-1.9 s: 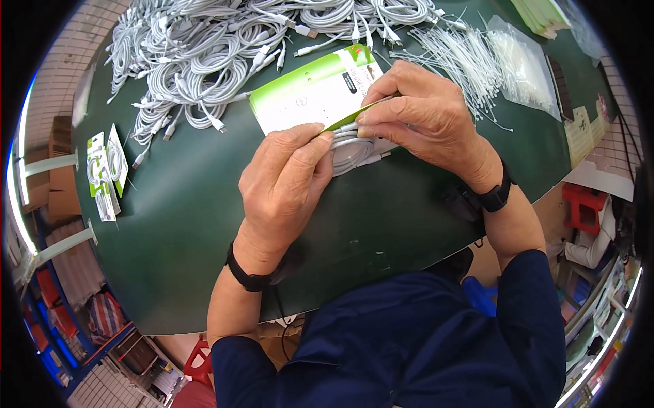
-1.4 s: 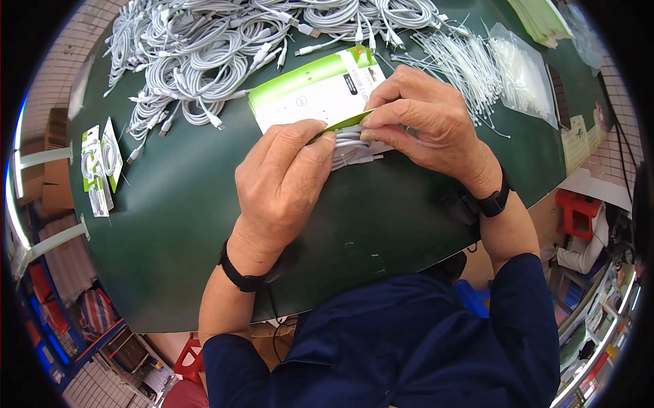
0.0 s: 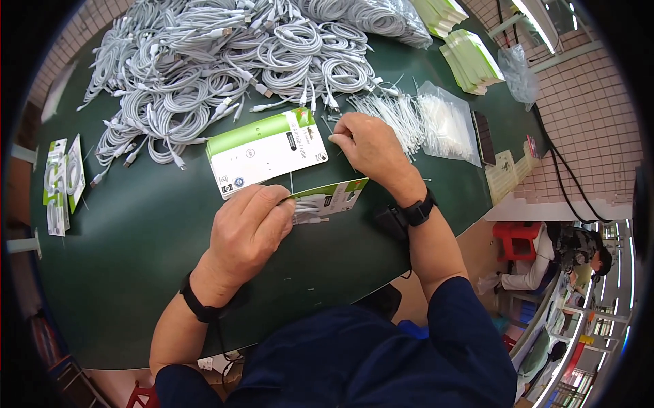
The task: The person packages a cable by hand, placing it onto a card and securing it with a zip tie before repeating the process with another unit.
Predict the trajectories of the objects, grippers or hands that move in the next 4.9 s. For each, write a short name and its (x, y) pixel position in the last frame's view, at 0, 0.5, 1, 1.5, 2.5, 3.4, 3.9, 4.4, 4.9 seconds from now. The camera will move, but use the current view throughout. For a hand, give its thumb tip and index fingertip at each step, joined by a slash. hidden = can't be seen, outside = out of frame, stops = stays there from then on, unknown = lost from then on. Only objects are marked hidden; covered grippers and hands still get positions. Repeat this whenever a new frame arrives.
green and white packaging card: (319, 199) (320, 202) (324, 205) (328, 208) (328, 210) (328, 212) (329, 213) (327, 215) (324, 217)
coiled white USB cable: (309, 210) (309, 212) (311, 214) (314, 216) (314, 218) (313, 219) (313, 220) (314, 223) (311, 228)
white zip tie: hidden hidden (338, 118) (340, 134) (304, 170) (299, 173) (304, 197) (311, 231) (308, 218)
right hand: (336, 138)/(342, 133) (337, 131)/(344, 128) (344, 122)/(344, 117) (347, 110)/(345, 112) (302, 152)/(299, 151) (296, 163)/(296, 163) (301, 171)/(294, 178) (300, 185)/(289, 188) (297, 194)/(287, 191)

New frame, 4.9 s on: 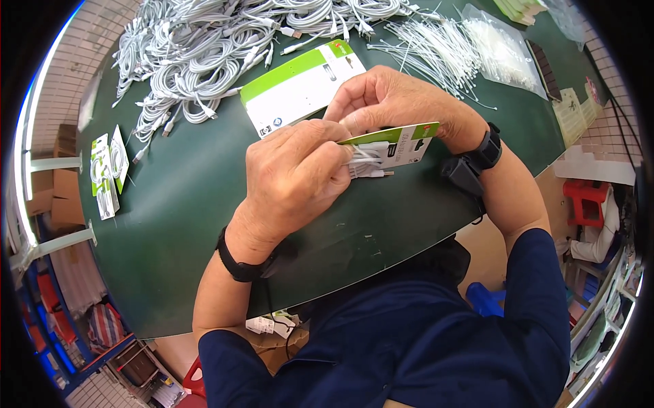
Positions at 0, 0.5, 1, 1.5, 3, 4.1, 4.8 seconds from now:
green and white packaging card: (376, 148) (358, 161) (359, 161) (359, 166) (361, 165) (353, 164) (351, 161)
coiled white USB cable: (362, 161) (348, 165) (353, 161) (355, 163) (356, 166) (349, 165) (347, 162)
white zip tie: (360, 153) (338, 116) (341, 111) (339, 123) (368, 120) (355, 148) (354, 161)
left hand: (337, 154)/(333, 156) (331, 147)/(331, 135) (332, 145)/(331, 135) (334, 149)/(335, 137) (335, 148)/(345, 132) (333, 144)/(342, 126) (336, 142)/(340, 128)
right hand: (342, 126)/(332, 126) (357, 115)/(347, 105) (341, 115)/(341, 110) (338, 112)/(341, 105) (370, 127)/(347, 134) (374, 154)/(358, 146) (361, 138)/(337, 140)

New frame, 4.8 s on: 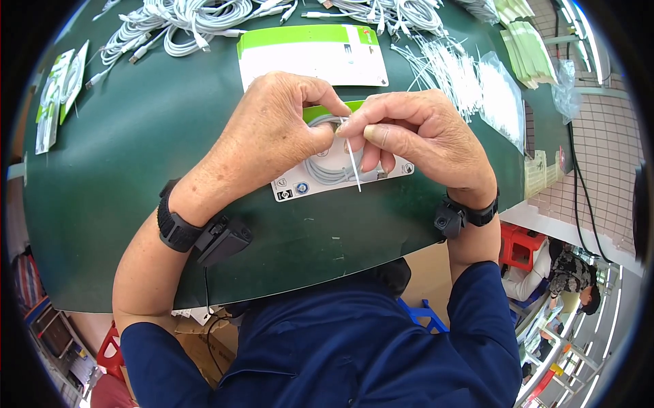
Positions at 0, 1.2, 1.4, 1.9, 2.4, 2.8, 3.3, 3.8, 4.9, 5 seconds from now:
green and white packaging card: (337, 151) (334, 152) (335, 151) (338, 154) (332, 154) (333, 153) (331, 155) (331, 155) (357, 137) (359, 138)
white zip tie: (350, 153) (348, 136) (348, 134) (350, 124) (343, 124) (341, 126) (339, 126) (338, 126) (323, 103) (323, 102)
left hand: (330, 126)/(336, 113) (323, 125)/(334, 112) (322, 126)/(335, 113) (311, 126)/(332, 114) (306, 127)/(328, 115) (307, 127)/(329, 116) (305, 129)/(329, 116) (306, 129)/(330, 116) (313, 109)/(339, 93) (312, 107)/(339, 90)
right hand: (368, 131)/(339, 125) (356, 151)/(349, 137) (355, 149)/(352, 132) (366, 128)/(371, 121) (361, 130)/(362, 125) (357, 128)/(367, 129) unknown

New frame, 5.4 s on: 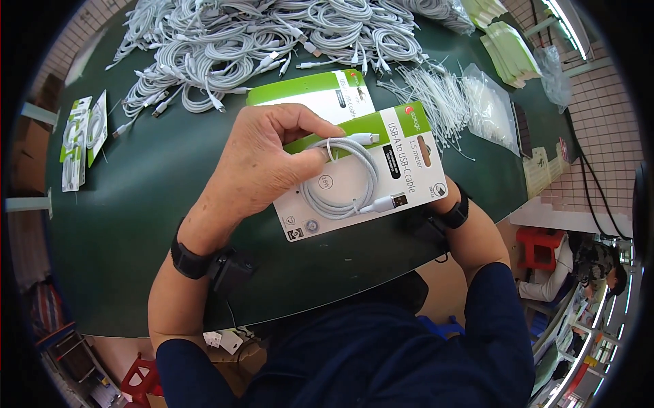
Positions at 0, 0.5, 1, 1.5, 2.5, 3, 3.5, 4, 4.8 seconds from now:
green and white packaging card: (358, 173) (365, 190) (367, 200) (338, 127) (318, 124) (340, 108) (341, 111) (346, 165) (324, 123)
coiled white USB cable: (338, 178) (345, 195) (350, 202) (321, 148) (317, 150) (331, 125) (333, 124) (339, 166) (330, 123)
white zip tie: (330, 150) (349, 137) (340, 158) hidden hidden hidden hidden hidden hidden
left hand: (321, 154)/(341, 136) (324, 183)/(350, 165) (336, 206)/(351, 180) (304, 140)/(318, 103) (323, 129)/(326, 112) (318, 122)/(313, 87) (314, 126)/(313, 96) (332, 156)/(339, 123) (315, 112)/(314, 94)
right hand: (375, 184)/(345, 136) (353, 143)/(359, 134) (352, 150)/(351, 148) (370, 98)/(359, 93) (337, 133)/(323, 122) (346, 112)/(340, 96) (352, 107)/(349, 87) (380, 125)/(375, 68) (342, 136)/(345, 74)

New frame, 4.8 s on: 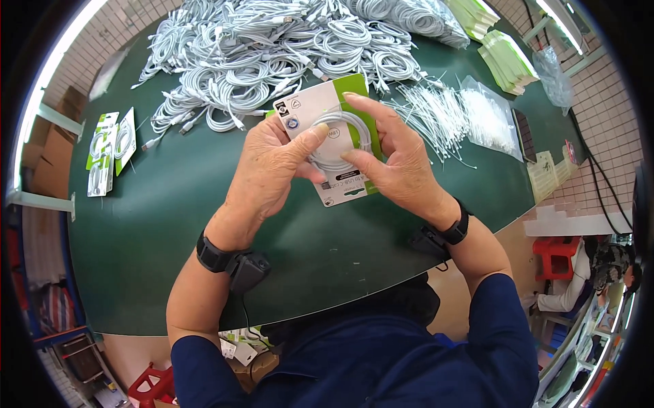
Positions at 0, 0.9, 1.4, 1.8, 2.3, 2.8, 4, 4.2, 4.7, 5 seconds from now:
green and white packaging card: (333, 141) (323, 133) (329, 138) (334, 145) (333, 140) (329, 130) (316, 126) (315, 126) (321, 130) (331, 149)
coiled white USB cable: (338, 141) (328, 141) (335, 148) (340, 157) (345, 152) hidden hidden hidden hidden hidden
white zip tie: hidden hidden hidden hidden (395, 105) (403, 100) (403, 176) (401, 168) (381, 162) (394, 159)
left hand: (324, 131)/(323, 115) (317, 131)/(312, 114) (327, 139)/(323, 125) (333, 148)/(331, 133) (321, 146)/(328, 130) (323, 142)/(323, 114) (329, 150)/(319, 141) (331, 149)/(321, 142) (334, 159)/(331, 151) (339, 178)/(348, 171)
right hand: (349, 152)/(348, 96) (395, 109)/(399, 96) (411, 119)/(408, 110) (407, 113)/(410, 112) (404, 108)/(403, 105) (402, 85)/(402, 85) (369, 165)/(373, 150) (367, 164)/(371, 150) (362, 168)/(358, 155) (371, 180)/(364, 164)

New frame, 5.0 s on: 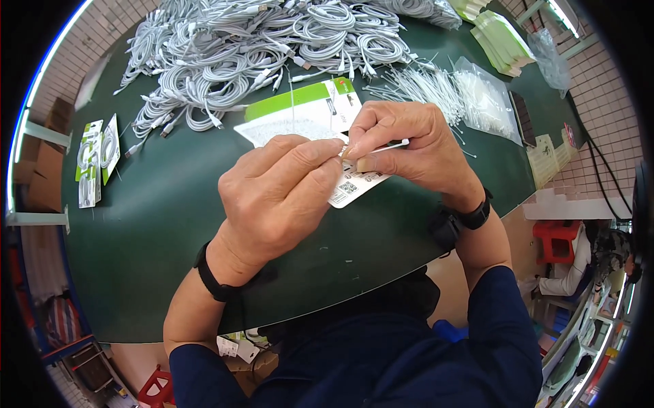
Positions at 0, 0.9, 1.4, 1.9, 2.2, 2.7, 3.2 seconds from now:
green and white packaging card: (312, 141) (315, 157) (332, 163) (325, 151) (320, 143) (320, 143) (326, 150)
coiled white USB cable: hidden (317, 154) (335, 158) (328, 148) (323, 143) (323, 143) (327, 150)
white zip tie: (382, 148) (322, 156) (353, 150) (331, 154) (331, 154) (331, 155) (348, 160)
left hand: (323, 171)/(331, 164) (283, 111)/(299, 106) (327, 135)/(324, 108) unknown
right hand: (358, 171)/(349, 155) (342, 149)/(334, 146) (346, 136)/(351, 133) (336, 169)/(346, 165) (333, 177)/(348, 171) (335, 183)/(351, 175) (336, 162)/(346, 154)

